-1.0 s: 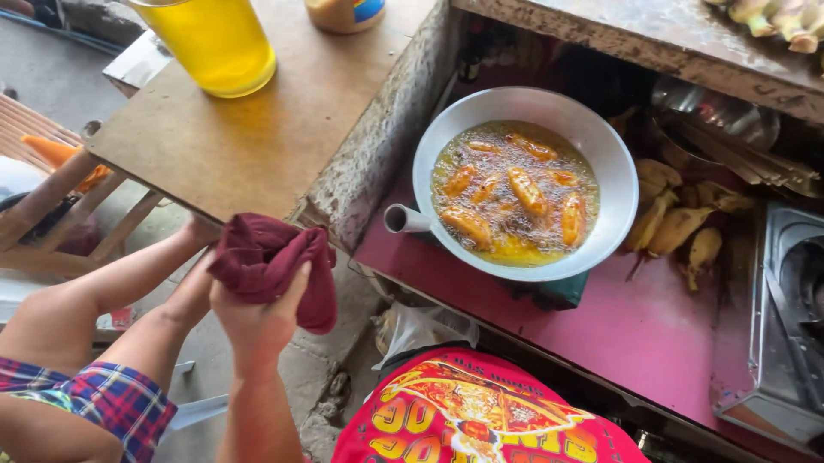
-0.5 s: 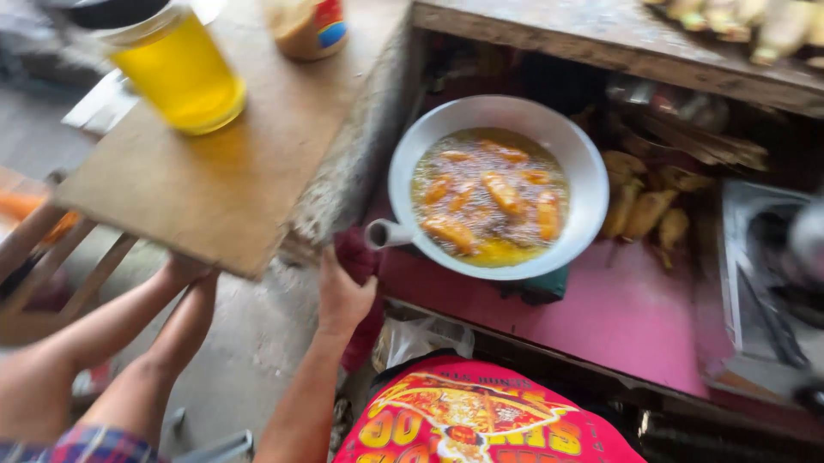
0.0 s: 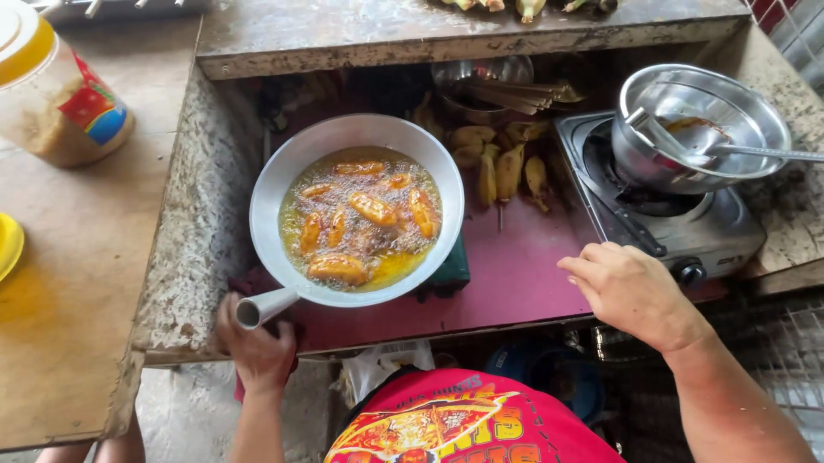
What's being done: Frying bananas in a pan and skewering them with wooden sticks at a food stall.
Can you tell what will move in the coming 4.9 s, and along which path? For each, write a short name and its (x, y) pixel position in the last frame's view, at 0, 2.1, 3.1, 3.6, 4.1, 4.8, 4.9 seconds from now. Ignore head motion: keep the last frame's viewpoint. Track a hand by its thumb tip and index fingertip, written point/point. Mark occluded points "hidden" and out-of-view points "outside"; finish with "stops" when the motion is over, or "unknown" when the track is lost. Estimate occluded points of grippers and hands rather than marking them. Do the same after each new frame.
bunch of wooden skewers: hidden hidden (509, 99) (519, 104) (456, 166) (237, 278) (186, 312)
left hand: (278, 323)/(235, 300) (277, 418)/(252, 398) (289, 409)/(269, 394) (285, 411)/(265, 392) (416, 305)/(412, 280) (335, 292)/(356, 280) (293, 313)/(317, 297)

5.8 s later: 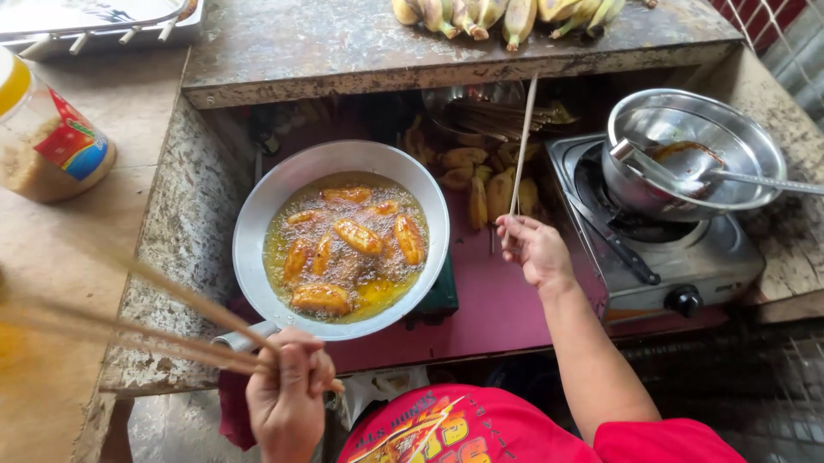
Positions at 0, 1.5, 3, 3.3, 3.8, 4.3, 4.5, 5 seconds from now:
bunch of wooden skewers: (180, 328) (395, 275) outside outside outside outside outside (62, 186)
single wooden skewer: (523, 148) (398, 272) hidden hidden hidden hidden hidden hidden
rectangular glass lid: (90, 13) (90, 13) (90, 13) (90, 13) (90, 13) (90, 13) (90, 13) (123, 2)
rectangular steel tray: (97, 31) (97, 31) (97, 31) (97, 31) (129, 10) (122, 16) (133, 7) (133, 7)
left hand: (293, 348)/(317, 347) (405, 352)/(412, 367) outside outside outside outside outside (3, 258)/(1, 240)
right hand: (506, 218)/(500, 222) (421, 328)/(417, 327) (229, 178)/(221, 158) (223, 57)/(227, 46) (234, 21)/(239, 23) (250, 36)/(247, 44) (267, 20)/(265, 28) (143, 1)/outside

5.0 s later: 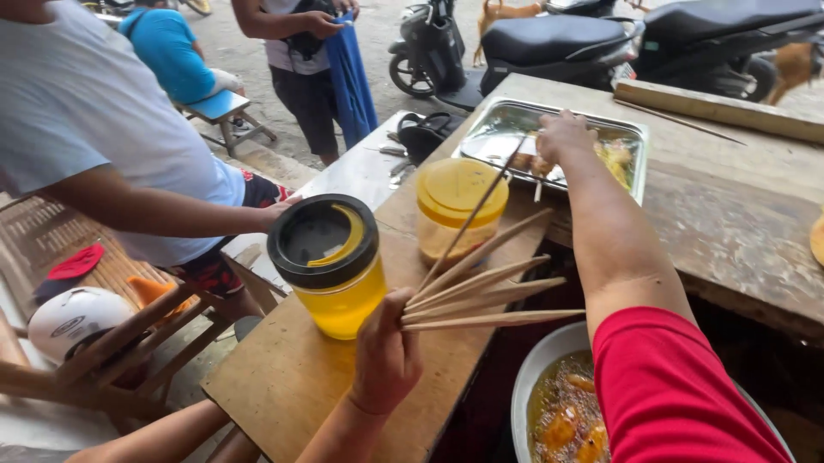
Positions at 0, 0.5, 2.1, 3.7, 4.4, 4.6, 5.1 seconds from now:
bunch of wooden skewers: (476, 283) (415, 306) (439, 263) (516, 264) (506, 273) (514, 271) (526, 272)
rectangular glass lid: (554, 148) (580, 130) outside outside stops
fried banana skewer: hidden (530, 158) (530, 158) (504, 143) stops
left hand: (412, 313)/(416, 297) (397, 328)/(402, 307) (409, 313)/(406, 299) (431, 316)/(437, 300) (419, 318)/(432, 302) (422, 317)/(434, 303) (426, 317)/(436, 305)
right hand: (541, 138)/(538, 119) (542, 135)/(555, 116) (772, 223)/(789, 194) (488, 180)/(492, 178) (526, 200)/(546, 192) (540, 171)/(539, 177) (539, 180)/(541, 179)

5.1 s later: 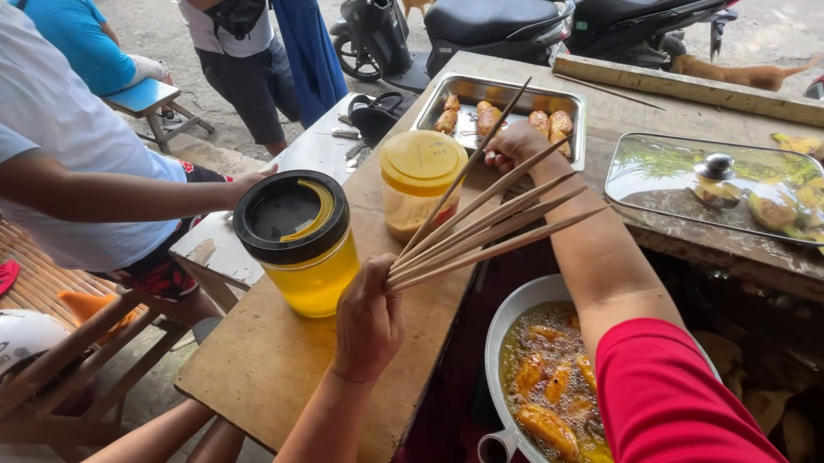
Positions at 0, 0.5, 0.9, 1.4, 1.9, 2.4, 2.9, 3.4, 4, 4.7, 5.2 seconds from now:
bunch of wooden skewers: (479, 225) (457, 225) (463, 224) (465, 228) (467, 229) (487, 219) (463, 220) (476, 221) (461, 222) (442, 224) (422, 189)
fried banana skewer: (488, 121) (473, 117) stops
fried banana skewer: (539, 126) (539, 126) (537, 125) (518, 109) (478, 120) stops
fried banana skewer: (560, 132) (560, 132) (560, 132) (560, 132) (560, 132) (560, 132) (554, 130) (557, 118) (505, 123) (505, 123) (510, 144)
left hand: (390, 278)/(398, 266) (389, 277)/(393, 267) (391, 277)/(393, 266) (393, 279)/(395, 268) (392, 282)/(396, 270) (390, 272)/(400, 254) (385, 272)/(396, 258) (387, 271)/(397, 261) (392, 273)/(395, 263) (390, 271)/(389, 257) (388, 255)/(395, 250)
right hand: (485, 149)/(488, 148) (486, 140)/(489, 137) (520, 165)/(524, 166) (510, 129)/(509, 137) (453, 107)/(451, 114) (518, 109)/(527, 118) (550, 155)/(549, 163) (575, 141)/(573, 145) (516, 155)/(508, 156) (482, 159)/(492, 168) (595, 291)/(589, 288)

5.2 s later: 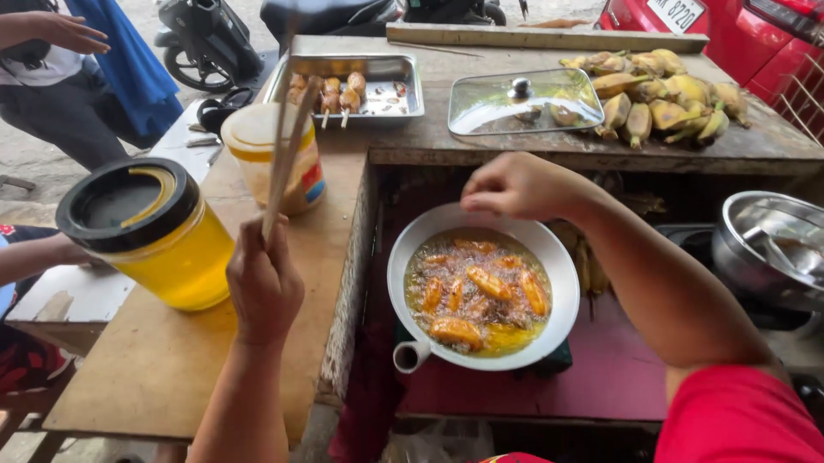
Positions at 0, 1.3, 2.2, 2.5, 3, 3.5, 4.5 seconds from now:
bunch of wooden skewers: (283, 154) (214, 373) hidden hidden hidden (239, 366) (567, 396)
left hand: (270, 228)/(277, 222) (226, 346)/(240, 337) (231, 346)/(244, 334) (230, 347)/(244, 333) (237, 338)/(253, 335) (284, 359)/(306, 386) (579, 439)/(593, 452)
right hand: (465, 205)/(461, 206) (529, 373)/(551, 381) (528, 379)/(529, 388) (514, 375)/(516, 379) (516, 366)/(514, 371) (556, 394)/(548, 392) (564, 380)/(553, 369)

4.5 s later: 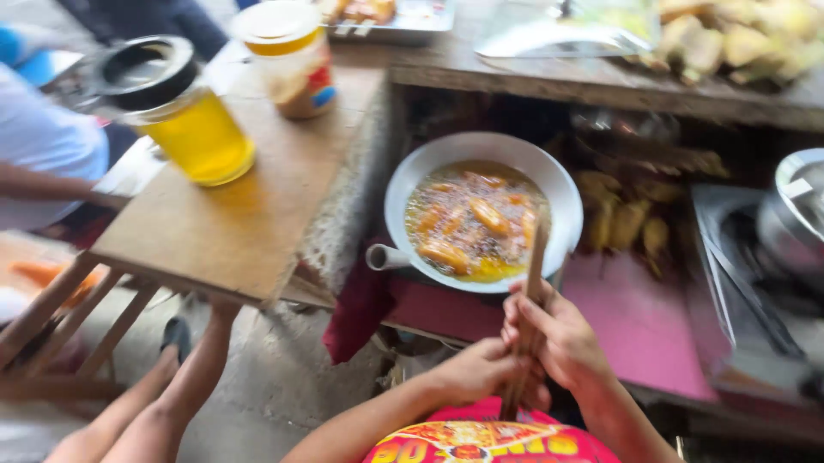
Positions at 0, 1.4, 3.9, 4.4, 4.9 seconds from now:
bunch of wooden skewers: (525, 322) (508, 287) (499, 240) (537, 201) (333, 130)
metal tongs: (823, 215) (823, 215) hidden hidden (741, 164)
left hand: (529, 363)/(542, 379) (512, 353)/(524, 361) (507, 321)/(520, 318) (502, 305)/(512, 303) (383, 202)/(398, 198)
right hand: (521, 303)/(514, 293) outside unknown

